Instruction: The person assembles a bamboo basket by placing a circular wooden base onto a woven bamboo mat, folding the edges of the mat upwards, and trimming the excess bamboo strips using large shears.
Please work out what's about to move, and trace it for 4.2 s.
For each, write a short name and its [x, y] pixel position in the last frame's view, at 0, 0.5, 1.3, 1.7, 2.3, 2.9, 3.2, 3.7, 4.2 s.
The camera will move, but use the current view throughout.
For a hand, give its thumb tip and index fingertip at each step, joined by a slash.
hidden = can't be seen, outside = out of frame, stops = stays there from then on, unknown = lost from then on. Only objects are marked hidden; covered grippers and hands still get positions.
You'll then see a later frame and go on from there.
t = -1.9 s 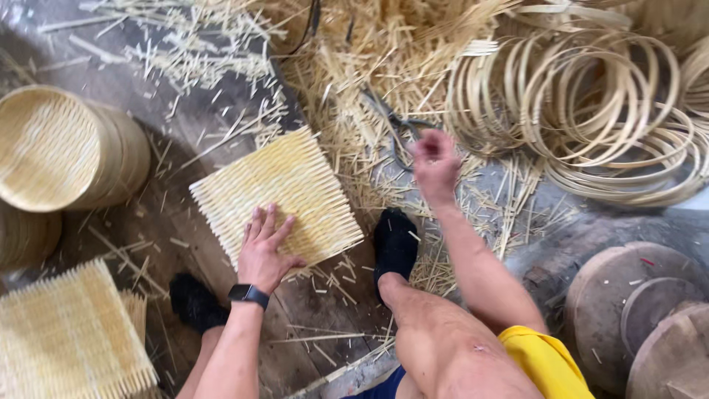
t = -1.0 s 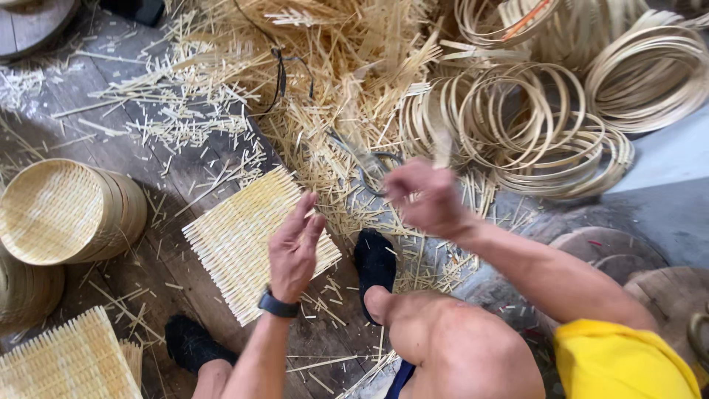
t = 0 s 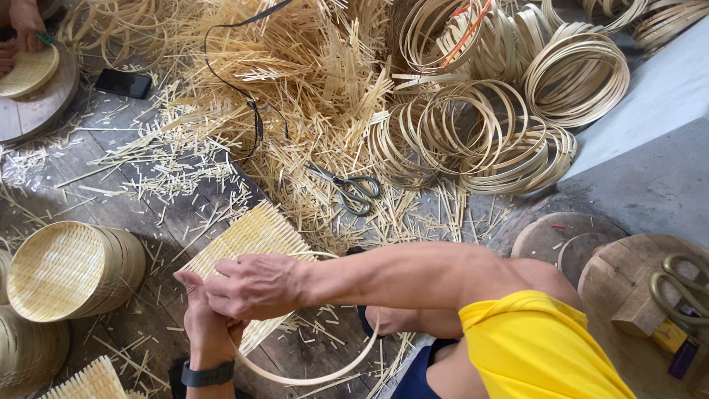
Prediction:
woven bamboo mat: [253, 260] [253, 260] [253, 260] [253, 260] [253, 260] [253, 260] [253, 260] [253, 260] [232, 263]
thin bamboo hoop: [301, 317] [221, 264] [233, 279] [227, 279] [248, 268] [251, 267] [254, 268] [253, 266] [245, 270]
left hand: [177, 274]/[223, 294] [130, 296]/[163, 284] [137, 286]/[164, 289] [135, 290]/[157, 296] [215, 300]/[205, 298] [215, 297]/[206, 298] [217, 299]/[210, 300] [216, 299]/[208, 299] [220, 258]/[205, 251]
right hand: [225, 309]/[229, 292] [259, 202]/[247, 212] [260, 204]/[262, 229] [256, 213]/[264, 225] [279, 239]/[278, 230] [280, 235]/[281, 229] [284, 237]/[286, 229] [285, 237]/[288, 229] [256, 302]/[237, 264]

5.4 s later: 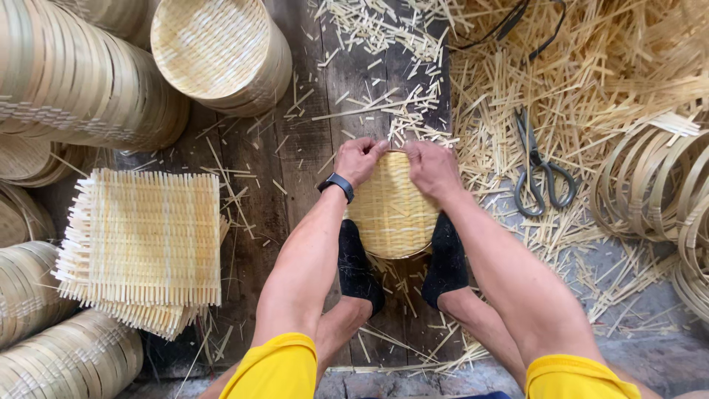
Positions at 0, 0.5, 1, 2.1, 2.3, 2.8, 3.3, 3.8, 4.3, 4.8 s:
woven bamboo mat: [392, 203] [394, 208] [393, 192] [415, 209] [414, 214] [418, 217] [426, 219] [417, 217] [422, 220] [423, 222]
thin bamboo hoop: [392, 204] [394, 208] [393, 194] [415, 211] [414, 216] [418, 218] [426, 220] [417, 218] [422, 222] [423, 222]
large metal shears: [535, 162] [535, 162] [535, 162] [531, 193] [535, 212] [479, 202] [481, 199] [478, 196] [478, 195] [472, 193]
round wooden base with handle block: hidden hidden hidden [416, 207] [415, 212] [419, 213] [428, 216] [420, 215] [422, 218] [425, 220]
left hand: [387, 142]/[381, 149] [382, 147]/[376, 163] [399, 184]/[366, 171] [435, 227]/[404, 177] [432, 234]/[416, 181] [435, 239]/[416, 185] [429, 246]/[435, 189] [443, 236]/[421, 185] [441, 244]/[440, 195] [431, 253]/[451, 215]
right hand: [406, 144]/[406, 155] [402, 146]/[409, 167] [566, 173]/[599, 184] [528, 232]/[538, 216] [517, 244]/[530, 236] [489, 223]/[512, 205] [497, 204]/[514, 204] [496, 204]/[514, 200] [493, 208]/[512, 199] [486, 207]/[506, 195]

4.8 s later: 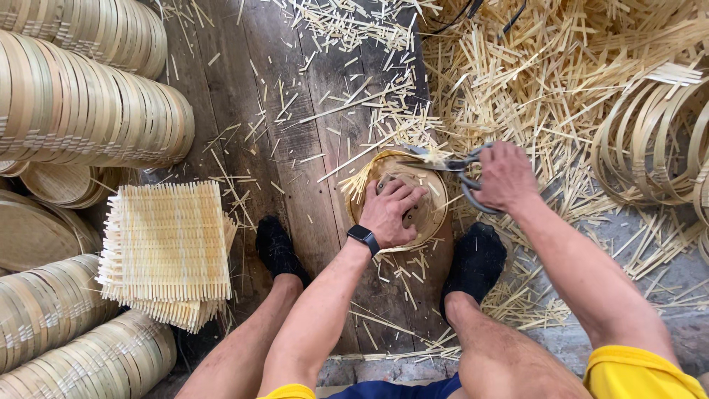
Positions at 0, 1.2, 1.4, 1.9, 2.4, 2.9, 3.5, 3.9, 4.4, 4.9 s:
large metal shears: [454, 165] [461, 172] [449, 175] [449, 184] [447, 173] [455, 174] [458, 168] [456, 177] [457, 175] [511, 227]
left hand: [410, 229]/[424, 189] [409, 236]/[397, 170] [406, 241]/[408, 173] [427, 209]/[385, 173] [423, 220]/[402, 175] [418, 229]/[417, 183] [412, 233]/[399, 176] [403, 242]/[411, 185] [398, 247]/[415, 193] [419, 222]/[375, 173]
right hand: [470, 178]/[489, 162] [485, 171]/[500, 164] [472, 179]/[489, 164] [473, 199]/[491, 177] [476, 180]/[495, 174] [489, 173]/[500, 172] [478, 184]/[500, 168] [488, 183]/[496, 179] [470, 183]/[489, 185] [516, 241]/[531, 240]

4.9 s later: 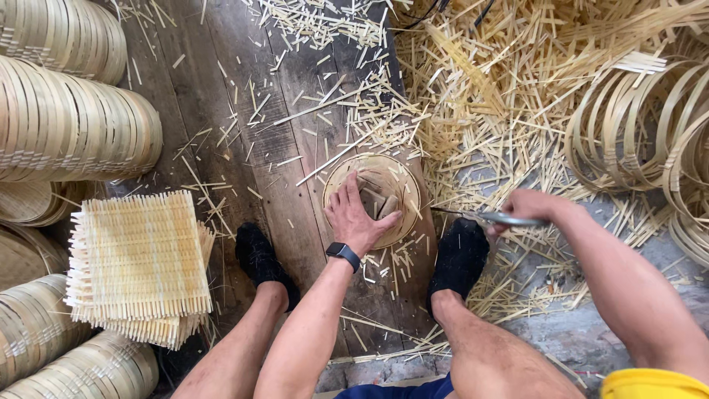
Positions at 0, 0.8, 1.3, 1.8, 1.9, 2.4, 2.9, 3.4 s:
woven bamboo mat: [372, 201] [375, 214] [384, 220] [387, 225] [389, 222] [394, 200] [389, 179] [371, 188]
thin bamboo hoop: [372, 201] [375, 214] [384, 220] [387, 225] [389, 222] [394, 200] [389, 179] [371, 188]
large metal shears: [487, 217] [425, 167] [492, 140] [469, 151] stops
round wooden base with handle block: [373, 198] [375, 212] [382, 220] [388, 227] [388, 225] [398, 199] [387, 175] [376, 186]
left hand: [398, 217]/[351, 169] [394, 226]/[346, 186] [364, 176]/[354, 175] [379, 174]/[372, 175] [379, 171]/[371, 171] [350, 200]/[343, 198] [363, 211]/[367, 205] [352, 213]/[351, 207]
right hand: [493, 230]/[508, 229] [427, 176]/[443, 171] [473, 178]/[494, 156] [416, 196]/[422, 197] [419, 194]/[424, 192] [438, 188]/[440, 187] [431, 186]/[428, 190] [424, 188]/[430, 178]

